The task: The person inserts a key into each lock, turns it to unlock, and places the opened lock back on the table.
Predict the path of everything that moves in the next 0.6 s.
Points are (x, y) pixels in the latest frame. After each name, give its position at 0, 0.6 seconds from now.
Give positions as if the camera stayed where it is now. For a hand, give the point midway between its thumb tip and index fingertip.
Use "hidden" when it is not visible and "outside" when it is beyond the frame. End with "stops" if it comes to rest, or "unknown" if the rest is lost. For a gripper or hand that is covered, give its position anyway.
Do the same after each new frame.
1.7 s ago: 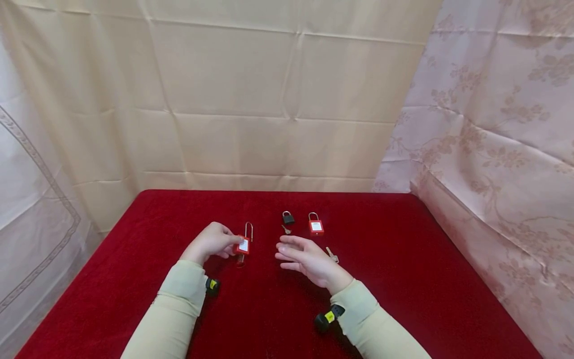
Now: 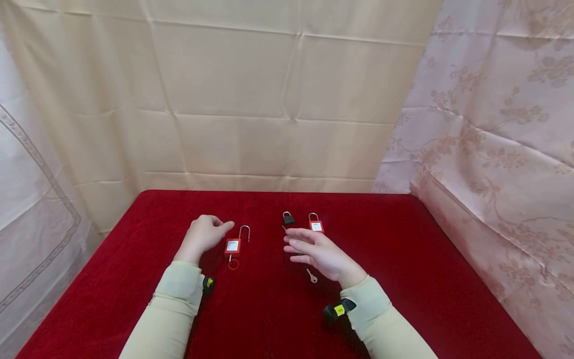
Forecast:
left hand: (229, 227) (237, 211)
right hand: (290, 237) (316, 216)

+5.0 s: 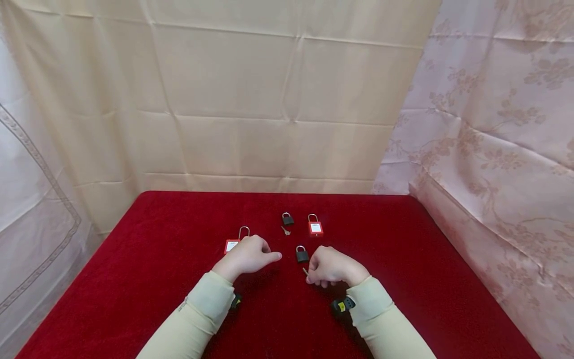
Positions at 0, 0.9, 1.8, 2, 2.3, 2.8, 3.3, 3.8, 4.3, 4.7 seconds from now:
silver round-headed key: (306, 273) (311, 236) (317, 230) (322, 230) (329, 228) (334, 229) stops
left hand: (277, 258) (272, 241) (280, 242) (284, 242) (292, 249) (302, 252) (303, 256) stops
right hand: (311, 281) (311, 244) (319, 239) (322, 236) (329, 234) (335, 236) stops

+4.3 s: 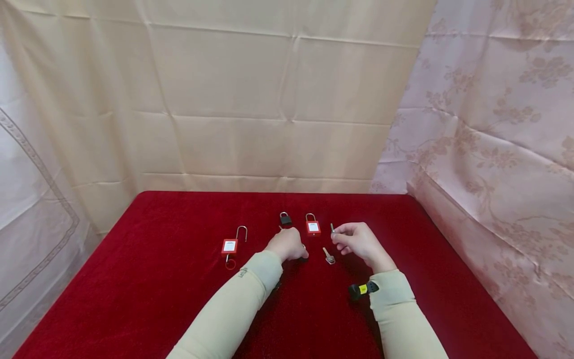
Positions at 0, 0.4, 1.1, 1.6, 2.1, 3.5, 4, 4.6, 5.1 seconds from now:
black padlock: (302, 255) (300, 253) (294, 237) (288, 229) stops
silver round-headed key: (333, 230) (332, 230) (326, 229) (319, 227) (317, 226) (287, 247) (283, 251) (286, 247) (286, 246)
left hand: (303, 256) (302, 255) (294, 241) (289, 231) stops
right hand: (333, 237) (332, 237) (326, 235) (319, 233) (318, 232) (288, 254) (284, 258) (287, 253) (286, 252)

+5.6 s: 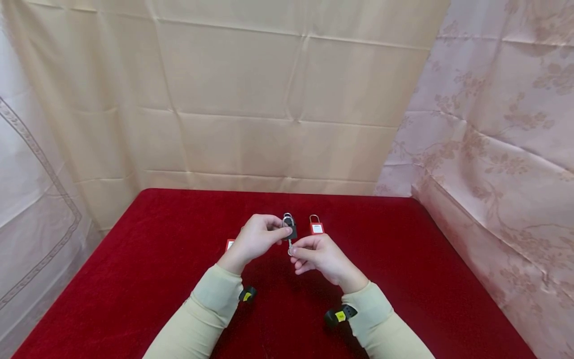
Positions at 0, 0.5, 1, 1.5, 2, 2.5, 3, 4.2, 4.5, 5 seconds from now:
silver round-headed key: (291, 248) (291, 246) (293, 244) (293, 241) stops
right hand: (291, 254) (292, 251) (295, 245) (293, 241) (294, 240) (294, 240) (297, 240) (292, 240) stops

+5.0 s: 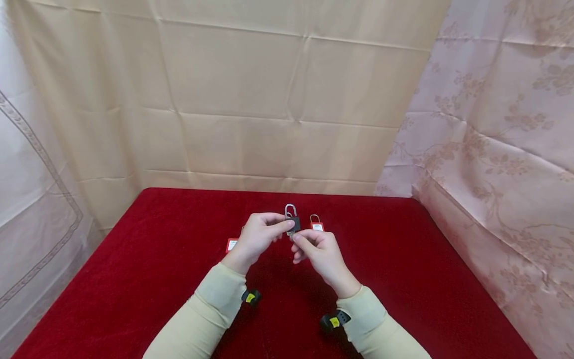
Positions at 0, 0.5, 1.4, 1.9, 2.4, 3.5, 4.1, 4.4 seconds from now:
black padlock: (293, 222) (293, 223) (292, 223) (294, 226) (301, 231) (308, 242) stops
silver round-headed key: (292, 237) (293, 237) (292, 237) (293, 239) (299, 245) (305, 255) stops
left hand: (293, 223) (293, 224) (292, 224) (293, 227) (299, 232) (306, 242) stops
right hand: (292, 239) (293, 239) (318, 220) (325, 215) (327, 215) (314, 226) stops

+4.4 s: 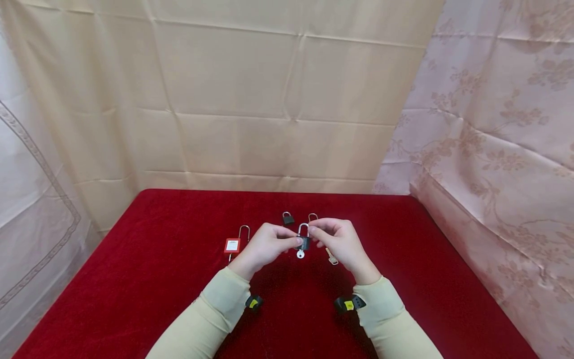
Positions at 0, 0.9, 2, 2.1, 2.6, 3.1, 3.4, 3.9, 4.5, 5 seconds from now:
black padlock: (304, 241) (307, 245) (310, 252) (310, 252) (305, 244) (298, 234) (297, 232) (281, 228) (272, 242) (268, 251)
silver round-headed key: (300, 253) (303, 258) (306, 265) (306, 265) (301, 257) (295, 247) (293, 245) (279, 240) (270, 252) (267, 259)
left hand: (302, 241) (305, 244) (309, 252) (309, 252) (304, 245) (296, 235) (294, 232) (282, 230) (273, 243) (268, 250)
right hand: (310, 228) (313, 227) (309, 233) (309, 233) (312, 226) (320, 216) (319, 216) (311, 220) (294, 234) (287, 245)

